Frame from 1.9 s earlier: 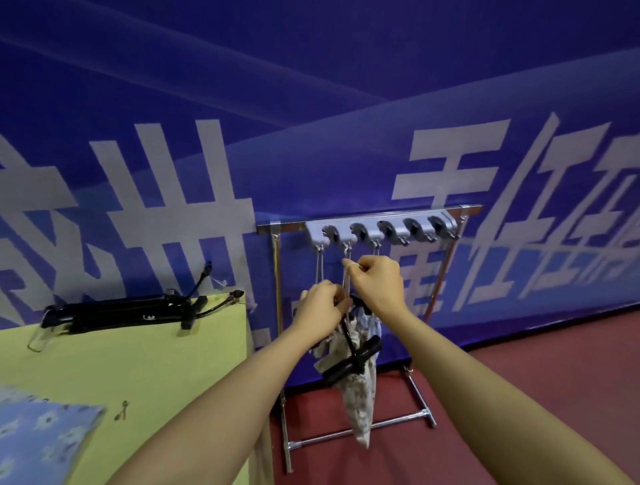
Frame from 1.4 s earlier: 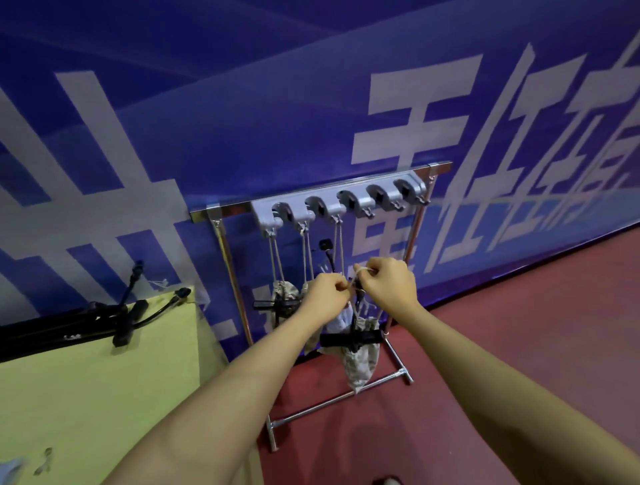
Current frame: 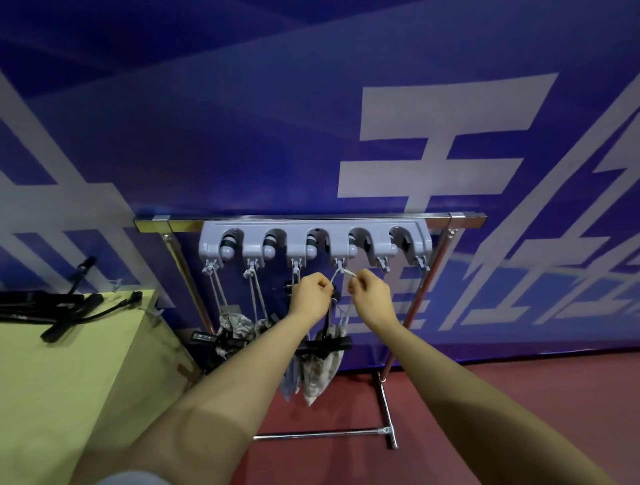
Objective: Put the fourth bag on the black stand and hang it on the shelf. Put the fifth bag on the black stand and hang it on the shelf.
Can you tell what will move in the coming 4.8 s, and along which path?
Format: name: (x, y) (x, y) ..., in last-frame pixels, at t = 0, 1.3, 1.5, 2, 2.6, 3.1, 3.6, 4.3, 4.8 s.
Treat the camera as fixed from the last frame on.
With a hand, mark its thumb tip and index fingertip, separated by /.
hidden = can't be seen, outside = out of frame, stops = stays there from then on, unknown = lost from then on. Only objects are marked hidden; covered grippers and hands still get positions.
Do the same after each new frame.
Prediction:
cream patterned drawstring bag with black pump: (322, 362) (329, 350) (329, 350) (329, 350) hidden hidden hidden hidden hidden
left hand: (328, 287)/(333, 294) (6, 421)/(21, 424) outside outside outside outside outside outside outside
right hand: (354, 279)/(354, 292) (84, 405)/(80, 415) (35, 410)/(28, 418) outside outside outside outside outside outside

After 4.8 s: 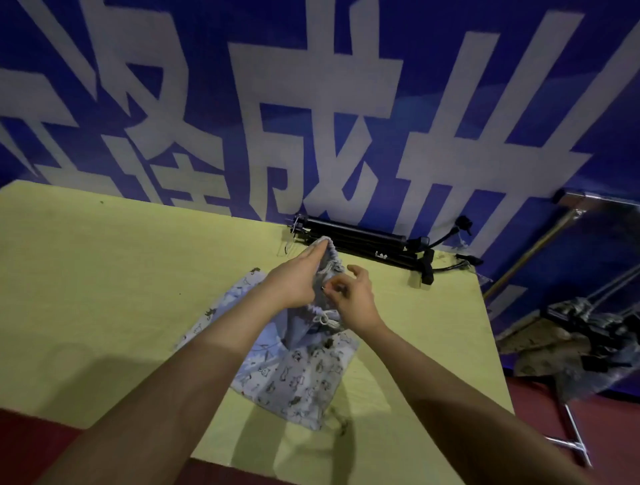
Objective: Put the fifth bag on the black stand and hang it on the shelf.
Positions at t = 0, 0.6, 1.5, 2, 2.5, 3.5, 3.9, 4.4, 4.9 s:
blue floral drawstring bag: (285, 320) (292, 304) (304, 291) (300, 293) (293, 300) (298, 311) (298, 307) (289, 313) (298, 303)
black hand air pump: (358, 234) (358, 234) (351, 233) (360, 216) (390, 240) (370, 242) (338, 213) (307, 201) (308, 207)
left hand: (304, 288)/(324, 233) (299, 267)/(306, 223) (311, 251)/(311, 236) (304, 250)/(308, 230) (303, 253)/(301, 222) (330, 270)/(323, 251) (316, 250)/(308, 239) (297, 254)/(289, 243) (298, 255)/(286, 243)
right hand: (326, 289)/(326, 290) (331, 265)/(328, 251) (350, 234)/(354, 223) (354, 225)/(362, 209) (382, 251)/(385, 226) (360, 240)/(346, 235) (351, 257)/(357, 251) (323, 257)/(329, 260) (328, 239)/(328, 250)

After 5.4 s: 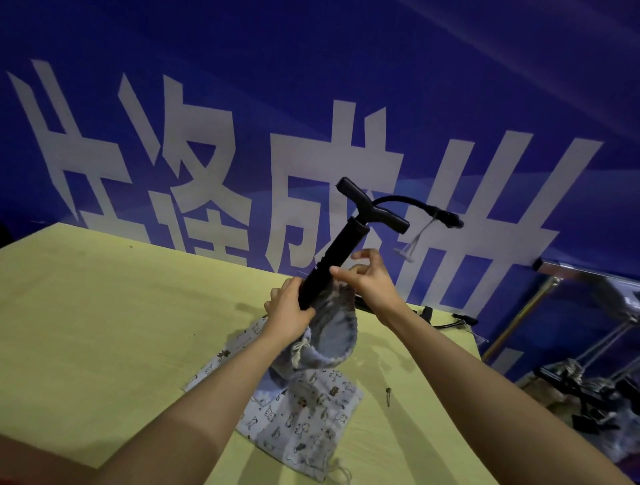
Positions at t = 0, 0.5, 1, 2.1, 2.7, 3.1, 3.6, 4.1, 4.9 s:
blue floral drawstring bag: (318, 340) (308, 343) (296, 348) (312, 312) (318, 313) (324, 324) (335, 337) (348, 350) (361, 358)
black hand air pump: (325, 270) (321, 286) (298, 309) (318, 260) (334, 277) (354, 293) (376, 319) (380, 331) (402, 355)
left hand: (309, 304)/(307, 287) (314, 301)/(298, 271) (322, 257)/(315, 234) (333, 238)/(338, 209) (340, 280)/(344, 253) (365, 243)/(321, 228) (381, 255)/(378, 271) (377, 310)/(374, 309) (383, 316)/(379, 327)
right hand: (330, 267)/(347, 259) (318, 283)/(325, 275) (322, 304)/(313, 288) (341, 190)/(345, 211) (365, 177)/(352, 186) (340, 194)/(367, 201) (366, 219)/(384, 229) (414, 208)/(416, 236) (419, 233)/(418, 258)

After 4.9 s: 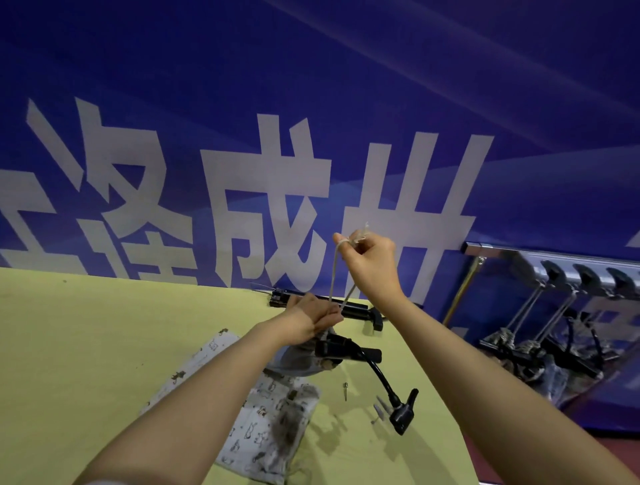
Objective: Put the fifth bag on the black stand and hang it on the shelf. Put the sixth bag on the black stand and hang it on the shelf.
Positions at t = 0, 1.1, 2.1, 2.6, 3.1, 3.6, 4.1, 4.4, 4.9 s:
blue floral drawstring bag: (298, 358) (467, 370) outside outside (633, 375) (618, 385) stops
black hand air pump: (338, 349) (472, 275) (630, 439) outside (638, 363) (613, 360) stops
left hand: (324, 315)/(319, 326) (497, 255)/(497, 259) outside outside outside outside (619, 335)/(624, 336) (545, 362)/(567, 362) (432, 363)/(438, 361)
right hand: (338, 233)/(342, 256) (602, 150)/(587, 194) outside outside outside outside outside (589, 354)/(587, 365) (463, 347)/(458, 355)

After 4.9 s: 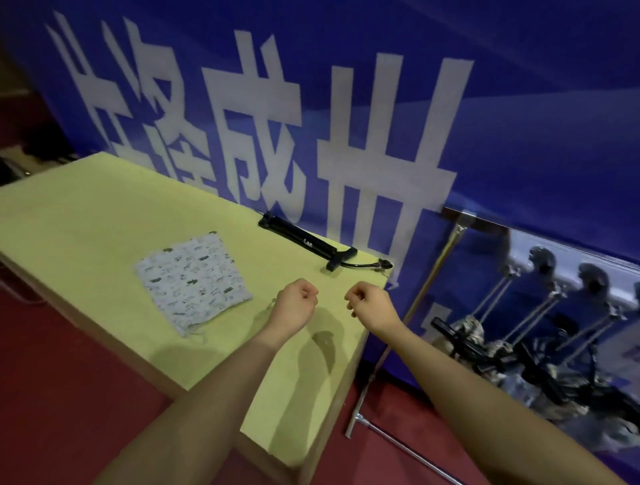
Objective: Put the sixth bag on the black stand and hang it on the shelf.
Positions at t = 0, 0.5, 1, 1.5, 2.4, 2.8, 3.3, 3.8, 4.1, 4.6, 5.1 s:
white animal-print drawstring bag: (192, 282) (192, 282) (203, 290) (211, 283) (220, 277) (224, 271) (228, 274) (230, 279) (229, 276) (230, 261) (227, 261)
black hand air pump with white logo: (299, 236) (299, 236) (299, 236) (299, 236) (299, 236) (299, 236) (297, 235) (301, 247) (302, 241) (298, 230) (279, 259)
small metal inflation needle: (272, 302) (272, 302) hidden hidden (249, 271) hidden hidden hidden hidden hidden hidden
left hand: (309, 294)/(317, 294) (238, 285)/(246, 284) (231, 311)/(228, 291) (214, 273)/(235, 266) (221, 281)/(248, 242) (230, 257)/(249, 223) (253, 233)/(259, 223) (256, 229)/(262, 224) (245, 232)/(257, 222) (233, 233)/(246, 201) (211, 234)/(235, 197)
right hand: (352, 293)/(344, 299) (281, 280)/(278, 285) (238, 301)/(238, 291) (245, 256)/(246, 260) (248, 270)/(247, 268) (256, 249)/(256, 248) (288, 240)/(300, 228) (287, 242)/(297, 234) (285, 234)/(292, 225) (276, 224)/(288, 217) (261, 255)/(265, 245)

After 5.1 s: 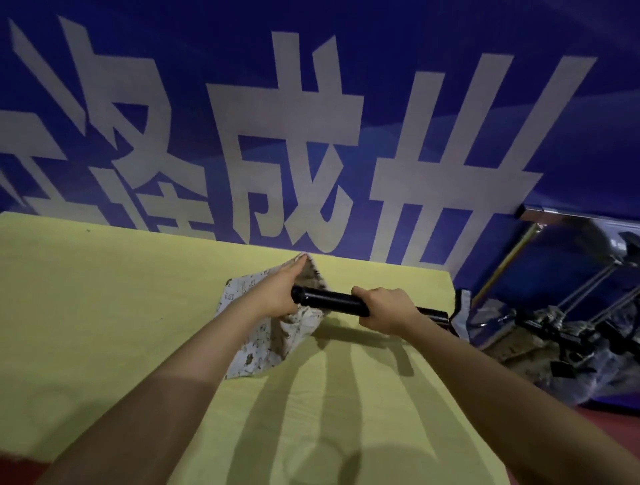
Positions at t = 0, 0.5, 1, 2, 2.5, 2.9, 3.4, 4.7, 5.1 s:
white animal-print drawstring bag: (268, 320) (265, 328) (270, 325) (314, 310) (312, 322) (315, 324) (316, 309) (301, 319) (303, 324)
black hand air pump with white logo: (368, 307) (358, 272) (326, 236) (334, 220) (331, 251) (328, 265) (328, 235) (325, 223) (332, 217)
left hand: (293, 304)/(306, 247) (327, 293)/(315, 281) (315, 280)/(302, 270) (322, 263)/(307, 246) (314, 261)/(314, 233) (345, 250)/(320, 220) (337, 236)/(331, 191) (330, 220)/(321, 185) (336, 218)/(340, 187)
right hand: (358, 311)/(353, 296) (346, 278)/(345, 270) (330, 303)/(340, 291) (319, 234)/(329, 240) (327, 277)/(333, 264) (338, 294)/(332, 280) (374, 270)/(356, 266) (381, 193)/(382, 204) (368, 184)/(379, 201)

